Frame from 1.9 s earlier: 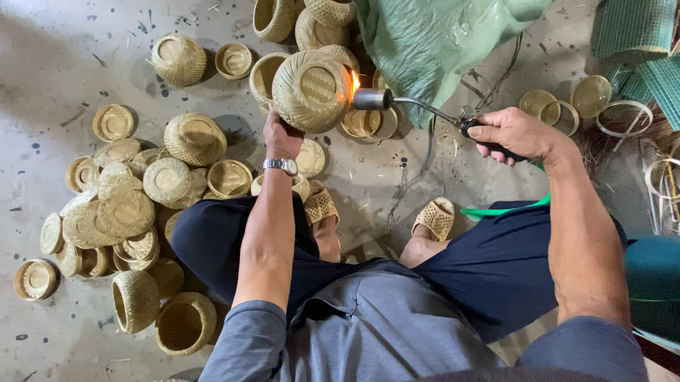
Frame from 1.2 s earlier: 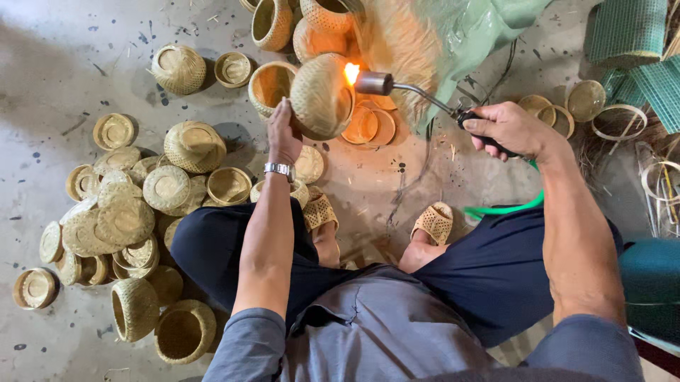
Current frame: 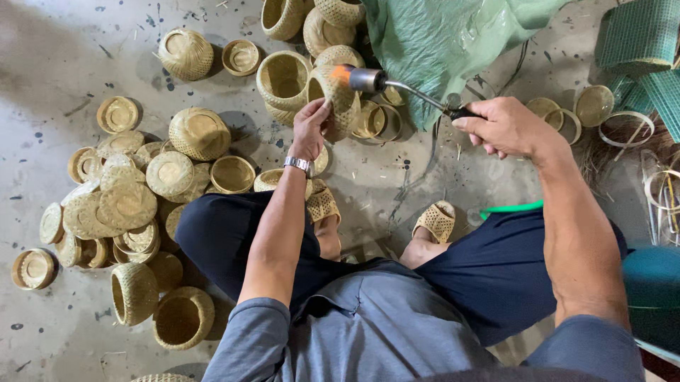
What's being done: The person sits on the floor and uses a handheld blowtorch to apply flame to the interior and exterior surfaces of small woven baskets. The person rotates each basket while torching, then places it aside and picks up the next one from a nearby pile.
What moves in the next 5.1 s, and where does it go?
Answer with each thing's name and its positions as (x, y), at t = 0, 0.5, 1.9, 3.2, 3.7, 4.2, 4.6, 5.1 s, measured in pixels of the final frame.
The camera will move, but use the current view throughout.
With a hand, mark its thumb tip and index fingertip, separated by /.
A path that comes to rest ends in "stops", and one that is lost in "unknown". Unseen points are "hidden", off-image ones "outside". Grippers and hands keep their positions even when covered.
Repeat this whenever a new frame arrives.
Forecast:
blowtorch with green hose: (427, 99) (411, 111) (406, 110) (417, 118) (454, 106) (434, 102) (422, 107) (428, 150)
small round woven basket: (334, 101) (309, 92) (282, 76) (282, 76) (309, 105) (327, 97) (316, 102) (362, 149)
left hand: (325, 104)/(330, 100) (292, 97)/(299, 89) (257, 101)/(263, 88) (254, 103)/(262, 89) (260, 90)/(271, 82) (306, 95)/(313, 83) (333, 116)/(323, 83) (358, 180)/(360, 177)
right hand: (458, 126)/(468, 141) (447, 141)/(443, 142) (440, 143)/(442, 158) (454, 150)/(454, 164) (494, 136)/(475, 140) (467, 125)/(474, 143) (460, 130)/(470, 146) (454, 164)/(465, 170)

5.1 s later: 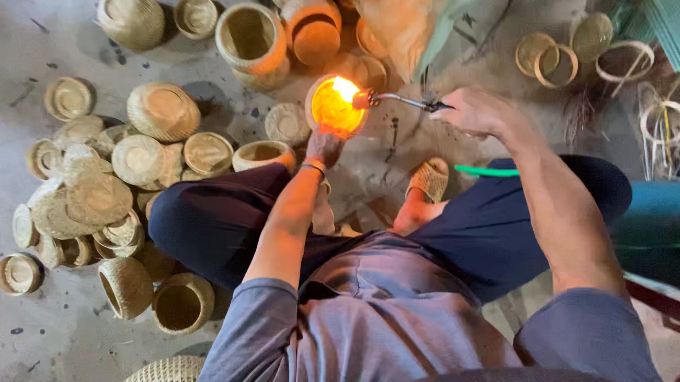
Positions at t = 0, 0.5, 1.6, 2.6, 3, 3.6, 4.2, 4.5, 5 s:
blowtorch with green hose: (408, 101) (390, 99) (353, 111) (360, 122) (393, 84) (339, 101) (313, 122) (316, 126) (313, 115)
small round woven basket: (337, 106) (337, 114) (337, 114) (337, 114) (339, 115) (203, 114) (39, 287) outside outside
small round woven basket: (263, 159) (263, 159) (263, 159) (263, 159) (263, 159) (263, 159) (263, 159) (258, 159) (227, 144)
left hand: (338, 140)/(340, 137) (312, 130)/(300, 112) (293, 121)/(279, 114) (298, 120)/(287, 113) (348, 148)/(347, 129) (227, 134)/(210, 124) (101, 220)/(70, 208) (253, 160)/(250, 139) (245, 154)/(239, 149)
right hand: (437, 114)/(449, 120) (411, 115)/(424, 116) (367, 125)/(383, 123) (377, 130)/(390, 124) (421, 109)/(440, 117) (368, 116)/(385, 120) (337, 132)/(350, 123) (340, 136)/(351, 130) (331, 130)/(342, 125)

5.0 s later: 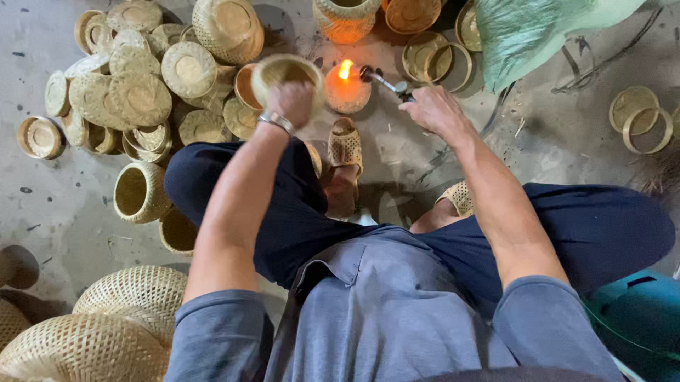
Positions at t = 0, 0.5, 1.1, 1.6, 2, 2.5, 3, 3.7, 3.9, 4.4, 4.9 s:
blowtorch with green hose: (390, 86) (408, 90) (479, 52) (537, 27) (634, 14) (641, 82) (619, 68) (656, 39) (644, 43) (623, 46) (490, 140)
small round woven basket: (287, 85) (277, 20) (327, 37) outside outside outside outside outside outside outside (431, 127)
left hand: (304, 103)/(299, 95) (295, 37)/(275, 30) (307, 33)/(311, 21) outside outside outside outside outside (475, 7)/outside (463, 58)/(473, 53) (398, 118)/(403, 108)
right hand: (402, 108)/(415, 107) (423, 110)/(441, 111) (514, 90)/(516, 112) (579, 75)/(565, 90) (672, 82)/(647, 85) (657, 139)/(632, 146) (632, 124)/(615, 133) (668, 102)/(647, 123) (660, 102)/(644, 124) (636, 104)/(621, 108) (507, 161)/(519, 160)

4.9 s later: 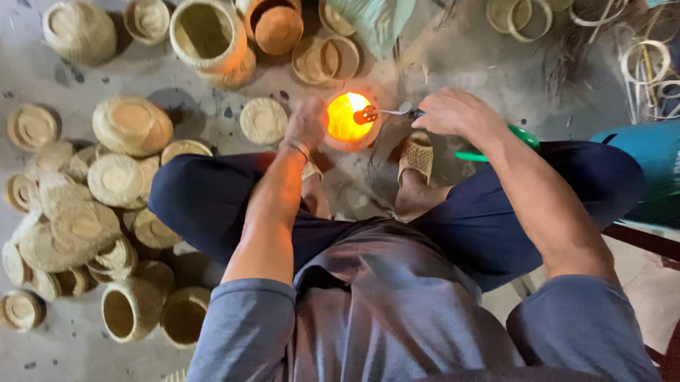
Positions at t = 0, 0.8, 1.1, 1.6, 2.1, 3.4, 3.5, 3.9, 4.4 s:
blowtorch with green hose: (395, 111) (371, 126) (386, 104) (408, 92) (415, 60) (412, 64) (422, 79) (383, 113) (383, 108)
left hand: (318, 126)/(319, 116) (346, 151)/(344, 138) (335, 123)/(342, 125) (346, 137)/(325, 116) (351, 117)/(343, 110) (414, 101)/(410, 76) (357, 81)/(360, 76) (274, 66)/(276, 54) (281, 67)/(282, 54)
right hand: (417, 123)/(429, 117) (392, 139)/(409, 136) (406, 124)/(422, 122) (426, 113)/(443, 111) (442, 91)/(452, 104) (438, 120)/(442, 115) (446, 120)/(455, 132) (405, 130)/(419, 131) (401, 128)/(415, 127)

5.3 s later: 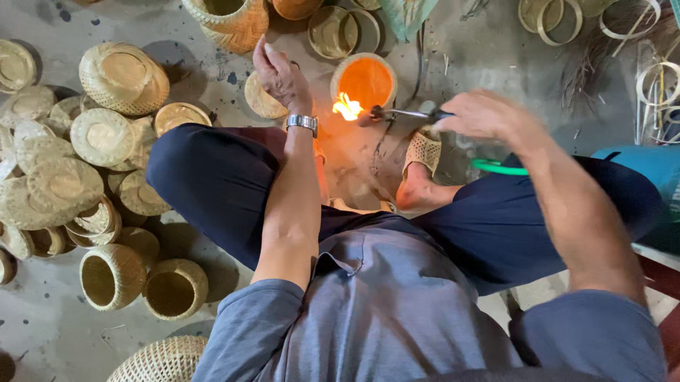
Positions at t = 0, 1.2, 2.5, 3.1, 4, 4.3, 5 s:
blowtorch with green hose: (411, 114) (471, 65) (399, 8) outside outside outside outside
small round woven basket: (363, 86) (356, 75) (239, 38) (237, 47) (151, 20) outside outside
left hand: (268, 48)/(264, 38) (329, 57)/(332, 56) (275, 25)/outside (217, 20)/outside (141, 6)/outside outside (42, 12)/outside
right hand: (436, 125)/(444, 119) (505, 92)/(513, 108) (447, 45)/(448, 53) (479, 15)/(473, 30) (459, 3)/(460, 18) outside/(483, 5) outside/(346, 13)

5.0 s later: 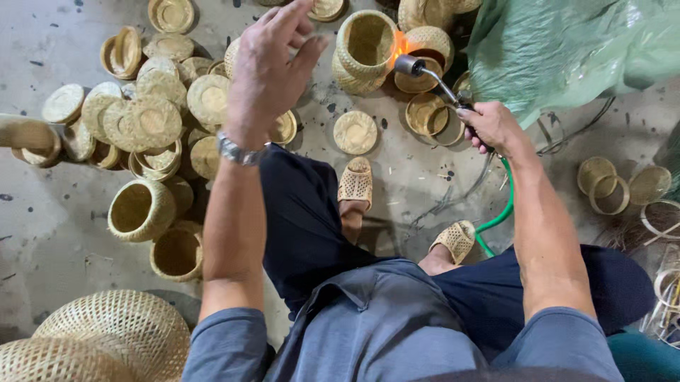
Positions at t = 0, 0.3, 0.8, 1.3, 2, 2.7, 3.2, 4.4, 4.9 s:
blowtorch with green hose: (446, 90) (444, 66) (411, 30) (356, 36) (360, 65) (382, 56) (374, 58) (479, 97) (490, 106)
small round woven basket: (23, 133) (32, 97) (45, 44) stops
small round woven basket: (368, 44) (368, 44) (368, 44) (368, 44) (368, 44) (368, 44) (368, 44) (364, 49) (371, 68)
left hand: (322, 42)/outside (313, 26)/(300, 1) (310, 1)/outside outside outside (321, 4)/outside (336, 3)/outside (366, 93)/(371, 68) (357, 67)/(358, 57)
right hand: (461, 111)/(465, 127) (456, 88)/(461, 106) (425, 42)/(433, 57) (367, 53)/(388, 60) (374, 79)/(395, 75) (397, 73)/(415, 72) (387, 67)/(404, 63) (491, 137)/(487, 152) (514, 141)/(507, 156)

